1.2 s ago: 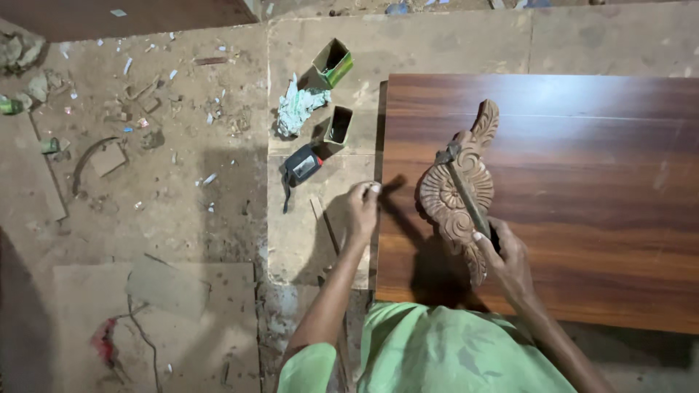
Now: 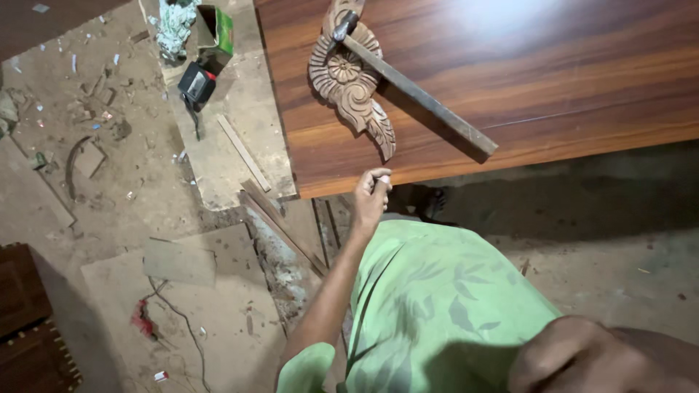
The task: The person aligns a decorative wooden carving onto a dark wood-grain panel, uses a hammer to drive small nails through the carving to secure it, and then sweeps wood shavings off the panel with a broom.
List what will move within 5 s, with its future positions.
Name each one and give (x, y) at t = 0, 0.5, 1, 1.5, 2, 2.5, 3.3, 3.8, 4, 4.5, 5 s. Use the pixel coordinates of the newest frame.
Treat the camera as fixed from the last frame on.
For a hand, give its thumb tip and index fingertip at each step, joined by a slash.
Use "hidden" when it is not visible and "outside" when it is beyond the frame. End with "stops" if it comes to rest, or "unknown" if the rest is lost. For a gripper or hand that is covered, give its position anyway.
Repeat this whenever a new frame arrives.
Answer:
wooden-handled hammer: (413, 90) (413, 90) (406, 81) (443, 81) (537, 148) outside outside outside outside outside hidden
small metal nail punch: (383, 180) (353, 169) (342, 142) hidden hidden hidden hidden hidden hidden hidden hidden
left hand: (383, 179)/(386, 174) (355, 167)/(358, 163) (342, 142)/(341, 128) (241, 96)/(236, 86) (386, 74)/(386, 61) (695, 28)/(689, 2) outside outside outside outside outside

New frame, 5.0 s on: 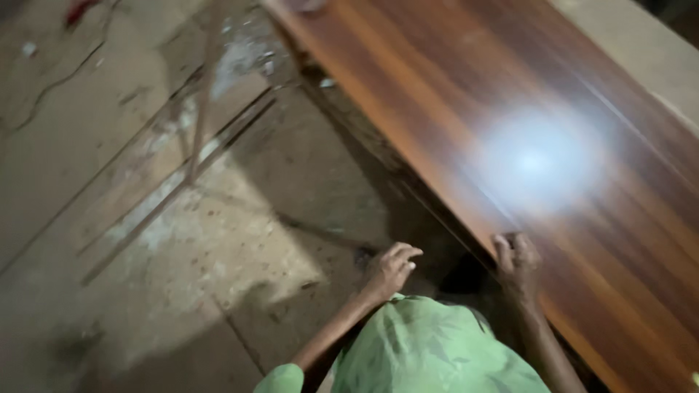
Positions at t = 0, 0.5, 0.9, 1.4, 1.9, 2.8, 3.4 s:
long thin wooden strip: (205, 93) (205, 93) (205, 93) (205, 93) (245, 78) (279, 132) (377, 200)
left hand: (411, 265)/(416, 252) (317, 215)/(315, 205) (253, 151)/(253, 143) (233, 101)/(237, 95) (215, 88)/(220, 80) (230, 117)/(231, 112) (284, 152)/(299, 134)
right hand: (502, 244)/(504, 246) (349, 168)/(357, 167) (275, 87)/(285, 87) outside outside (223, 40)/(235, 31) (368, 176)/(386, 173)

